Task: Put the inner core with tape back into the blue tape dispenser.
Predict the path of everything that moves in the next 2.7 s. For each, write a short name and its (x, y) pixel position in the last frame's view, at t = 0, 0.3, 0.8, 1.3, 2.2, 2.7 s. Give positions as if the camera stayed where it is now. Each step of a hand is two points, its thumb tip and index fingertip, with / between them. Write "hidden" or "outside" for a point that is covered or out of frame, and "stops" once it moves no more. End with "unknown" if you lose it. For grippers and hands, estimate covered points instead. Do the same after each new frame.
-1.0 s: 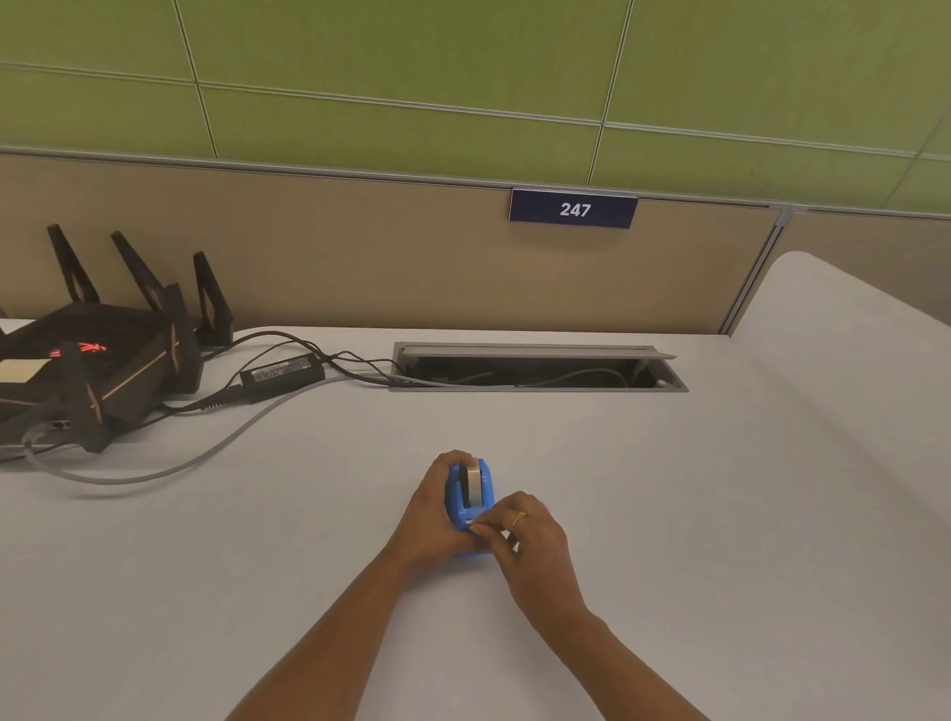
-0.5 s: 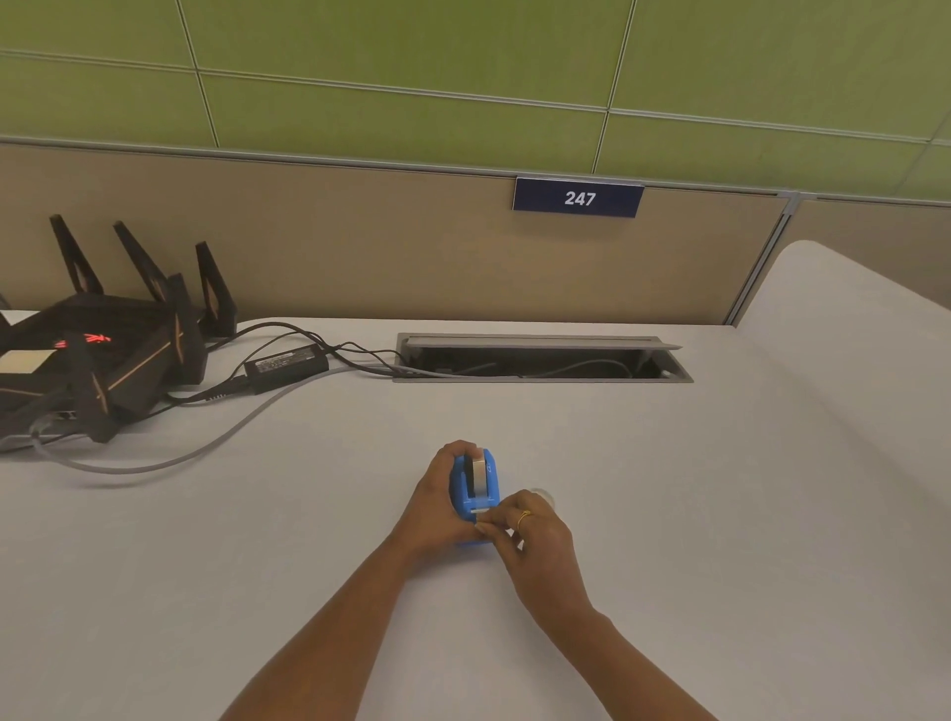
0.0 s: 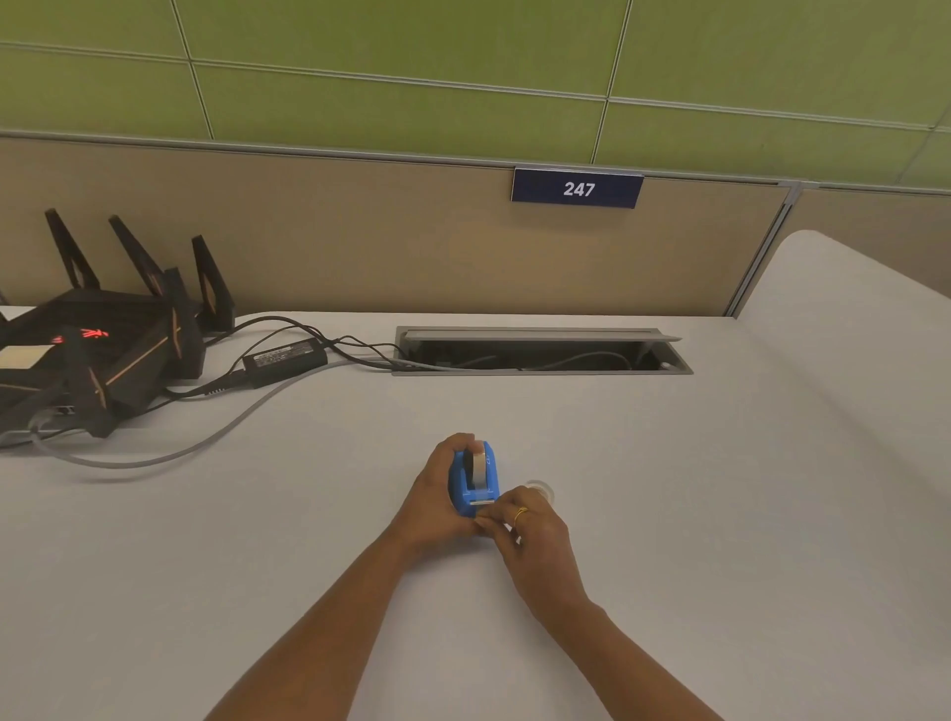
strip of clear tape: (483, 508) (485, 509) (484, 511) (486, 513) (505, 518) (507, 512)
right hand: (482, 516)/(480, 509) (484, 523)/(478, 512) (482, 540)/(478, 524) (487, 546)/(484, 531) (498, 524)/(500, 526) (502, 515)/(502, 508)

